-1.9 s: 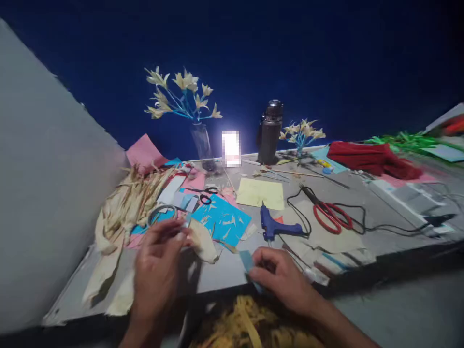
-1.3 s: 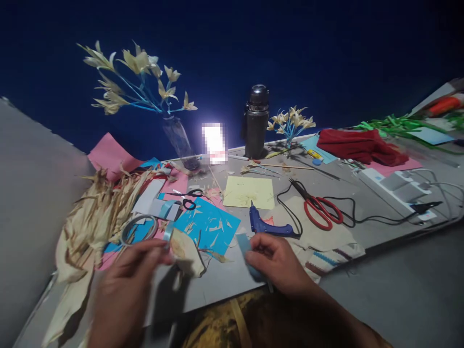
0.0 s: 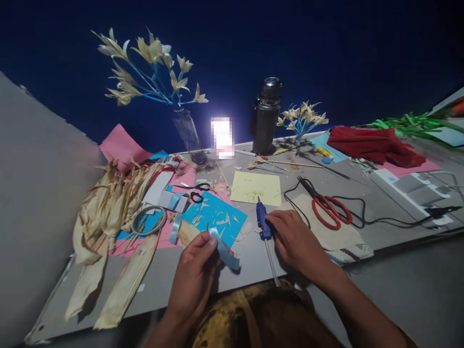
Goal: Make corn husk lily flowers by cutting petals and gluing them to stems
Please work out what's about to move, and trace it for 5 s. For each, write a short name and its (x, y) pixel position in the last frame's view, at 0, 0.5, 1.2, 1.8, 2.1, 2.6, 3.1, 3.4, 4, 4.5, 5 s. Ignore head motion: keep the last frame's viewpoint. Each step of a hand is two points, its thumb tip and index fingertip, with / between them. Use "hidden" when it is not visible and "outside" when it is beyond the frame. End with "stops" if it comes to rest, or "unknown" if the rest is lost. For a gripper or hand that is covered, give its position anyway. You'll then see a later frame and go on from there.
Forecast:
light blue ribbon strip: (223, 251) (223, 252) (232, 239) (244, 226) (244, 226) (244, 225) (240, 230) (233, 225) (264, 209) (268, 223) (265, 222)
blue hot glue gun: (263, 221) (265, 221) (303, 209) (276, 243) (275, 239) (277, 243) (274, 220) (271, 214) (304, 235) stops
left hand: (220, 238)/(217, 243) (225, 238)/(217, 240) (234, 226)/(227, 227) (249, 221)/(242, 212) (248, 223)/(243, 212) (247, 221)/(241, 212) (242, 221)/(236, 212) (235, 223)/(230, 212) (221, 213)/(223, 219) (222, 208)/(222, 211) unknown
right hand: (280, 234)/(265, 220) (279, 232)/(270, 217) (296, 226)/(291, 212) (277, 256)/(280, 257) (278, 252)/(282, 255) (277, 254)/(281, 256) (283, 228)/(279, 222) (283, 218)/(275, 209) (264, 216)/(267, 215) (270, 224)/(272, 225) (265, 219)/(268, 223)

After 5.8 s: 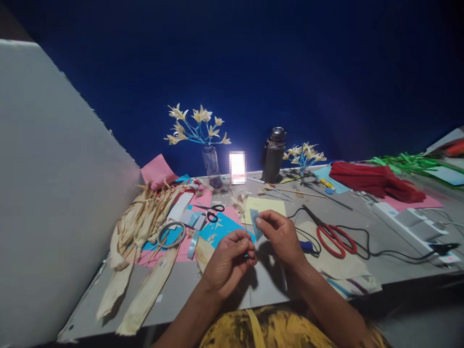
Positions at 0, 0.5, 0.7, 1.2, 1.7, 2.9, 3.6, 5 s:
light blue ribbon strip: (256, 224) (255, 232) (256, 232) (258, 237) (259, 239) (246, 240) (245, 245) (248, 256)
corn husk lily on a thin stem: (241, 205) (245, 206) (247, 207) (249, 209) (252, 213) (246, 216) (240, 221) (255, 226)
left hand: (252, 241)/(248, 240) (256, 243)/(252, 241) (258, 244)/(253, 242) (260, 245)/(255, 243) (261, 245)/(256, 243) (248, 228)/(246, 231) (248, 228)/(244, 229) (260, 237)/(254, 240)
right hand: (256, 221)/(257, 224) (255, 225)/(252, 226) (255, 226)/(253, 227) (256, 227)/(253, 227) (254, 226)/(255, 230) (253, 230)/(252, 231) (255, 236)/(248, 236) (258, 237)/(260, 241)

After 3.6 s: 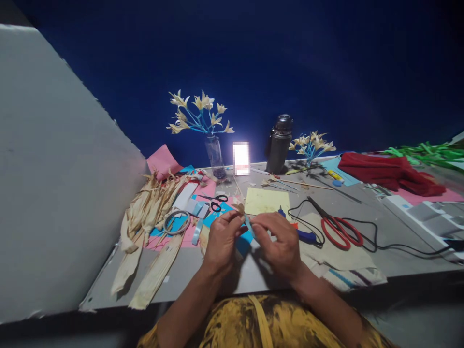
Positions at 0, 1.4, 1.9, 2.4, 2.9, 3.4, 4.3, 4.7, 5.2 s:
light blue ribbon strip: (246, 233) (248, 243) (260, 261) (249, 265) (248, 252) (255, 240) (253, 251) (263, 243) (265, 234)
corn husk lily on a thin stem: (241, 210) (256, 215) (264, 218) (266, 219) (268, 220) (275, 215) (275, 214) (280, 219) (282, 219)
left hand: (248, 217)/(246, 218) (261, 225)/(254, 228) (262, 234)/(260, 237) (262, 231)/(257, 231) (260, 228)/(256, 234) (261, 238)/(254, 240) (263, 235)/(260, 242) (267, 238)/(262, 247) (261, 234)/(260, 245)
right hand: (256, 224)/(249, 224) (259, 226)/(261, 229) (258, 232)/(265, 236) (261, 229)/(261, 230) (259, 230)/(258, 229) (267, 219)/(269, 223) (269, 223)/(273, 228) (275, 228)/(274, 228) (277, 228)/(275, 228)

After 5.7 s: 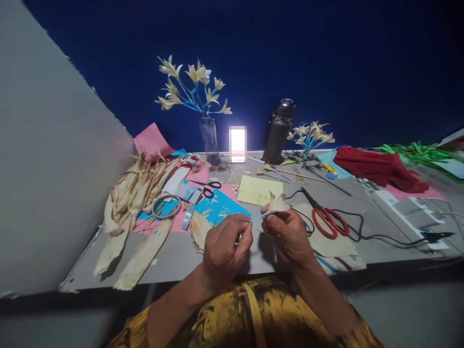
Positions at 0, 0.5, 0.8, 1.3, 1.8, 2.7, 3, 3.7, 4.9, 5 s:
light blue ribbon strip: (257, 218) (258, 224) (260, 229) (256, 225) (242, 235) (252, 204) (242, 200) (263, 202) (256, 203) (256, 205)
blue hot glue gun: hidden hidden hidden hidden (278, 217) (284, 221) (299, 208) (291, 220) (286, 220) (281, 217)
corn husk lily on a thin stem: (277, 204) (280, 205) (276, 206) (271, 205) (265, 199) (266, 183) (253, 175) (276, 188) (268, 186) (271, 186)
left hand: (246, 227)/(252, 232) (253, 233)/(258, 238) (257, 235)/(256, 243) (252, 230)/(250, 238) (249, 224)/(243, 232) (252, 203)/(249, 209) (246, 197)/(244, 203) (258, 208)/(258, 214) (256, 207)/(253, 213) (257, 208)/(254, 214)
right hand: (267, 219)/(266, 215) (269, 212)/(271, 213) (267, 214)/(269, 217) (268, 214)/(265, 216) (290, 226)/(282, 216) (295, 229)/(290, 222) (303, 222)/(297, 210) (293, 233)/(288, 229) (294, 229)/(288, 223) (291, 229)/(285, 220)

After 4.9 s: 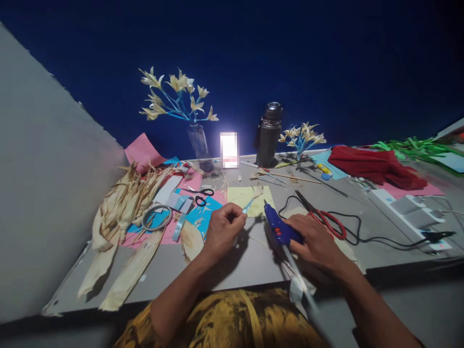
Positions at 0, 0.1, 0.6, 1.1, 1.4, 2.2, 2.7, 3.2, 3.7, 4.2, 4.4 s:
light blue ribbon strip: (244, 212) (245, 213) (263, 225) (259, 232) (244, 250) (254, 229) (248, 250) (249, 233) (253, 234) (254, 238) (250, 235)
blue hot glue gun: (278, 227) (274, 224) (260, 223) stops
corn husk lily on a thin stem: (257, 192) (259, 193) (281, 204) (279, 207) (278, 208) (283, 214) (283, 215) (283, 210) (281, 209) (277, 214) (274, 216)
left hand: (244, 216)/(242, 222) (246, 217)/(242, 223) (261, 232)/(257, 240) (257, 230)/(252, 238) (261, 236)/(255, 245) (245, 237)/(249, 241) (255, 241)/(250, 255) (245, 233)/(244, 243) (246, 236)/(247, 246) (249, 243)/(244, 252) (238, 239)/(240, 249)
right hand: (286, 236)/(280, 230) (284, 236)/(278, 226) (272, 214)/(266, 210) (270, 218)/(268, 221) (269, 222)/(268, 227) (265, 223)/(267, 219) (272, 229)/(273, 230) (281, 227)/(268, 218) (268, 222)/(269, 221) (264, 222)/(265, 227) (260, 230)/(259, 225)

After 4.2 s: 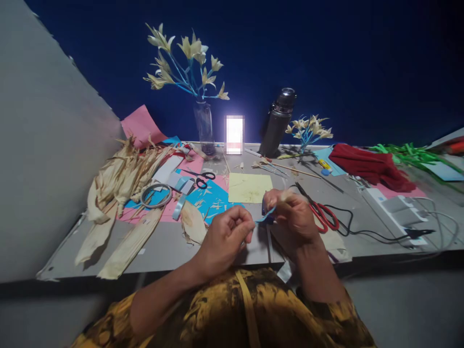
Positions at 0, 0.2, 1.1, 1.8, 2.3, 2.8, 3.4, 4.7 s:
light blue ribbon strip: (261, 219) (257, 216) (260, 221) (253, 241) (257, 218) (257, 222) stops
left hand: (257, 223)/(250, 232) (245, 220)/(246, 229) (258, 227)/(250, 236) (261, 237)/(254, 241) (246, 224)/(247, 232) (248, 226)/(250, 235) (248, 229)/(247, 231) (246, 225)/(251, 231)
right hand: (273, 205)/(272, 210) (267, 212)/(266, 208) (272, 215)/(268, 214) (269, 216)/(271, 221) (259, 220)/(260, 219) (259, 214)/(265, 227) (257, 218)/(259, 227) (262, 215)/(261, 221)

